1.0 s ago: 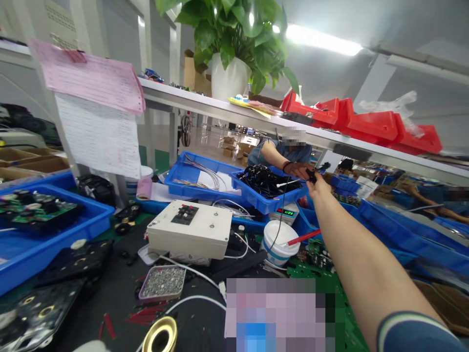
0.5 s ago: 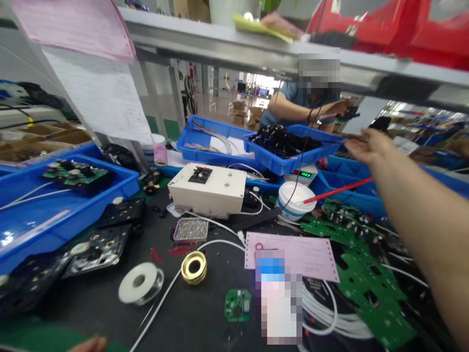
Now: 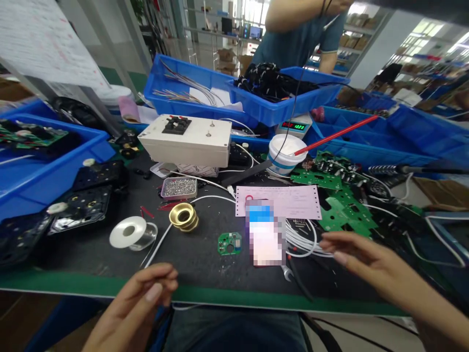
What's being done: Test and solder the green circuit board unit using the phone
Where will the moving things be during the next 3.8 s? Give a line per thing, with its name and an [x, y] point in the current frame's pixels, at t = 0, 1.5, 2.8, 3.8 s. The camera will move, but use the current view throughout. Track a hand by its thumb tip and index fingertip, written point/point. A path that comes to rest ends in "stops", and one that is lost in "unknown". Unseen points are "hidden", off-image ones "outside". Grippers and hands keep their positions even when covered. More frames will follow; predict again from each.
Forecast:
smartphone in red case: [265, 234] [264, 228] [268, 247] [270, 250]
left hand: [162, 280]/[162, 270] [263, 233]/[256, 224] [256, 267]/[250, 240] [258, 272]/[254, 244]
right hand: [333, 257]/[322, 239] [283, 256]/[285, 229] [290, 245]/[284, 220] [288, 261]/[288, 226]

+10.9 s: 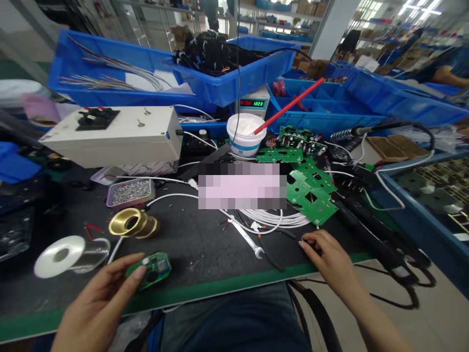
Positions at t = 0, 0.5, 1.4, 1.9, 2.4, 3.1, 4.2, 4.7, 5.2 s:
small green circuit board: hidden [147, 282] [159, 259] stops
right hand: [304, 244]/[305, 242] [308, 268]/[305, 252] [298, 243]/[298, 243] [222, 278]/[218, 260] [166, 291]/[160, 295] [182, 298]/[173, 293] [196, 302]/[185, 306] [212, 288]/[207, 279] [214, 287]/[210, 281]

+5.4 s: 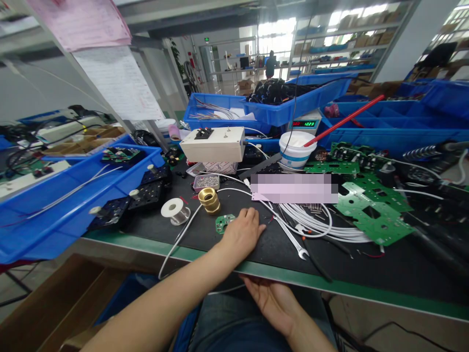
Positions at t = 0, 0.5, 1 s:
left hand: [264, 228]/[258, 218] [251, 234]/[243, 214] [272, 273]/[267, 240]

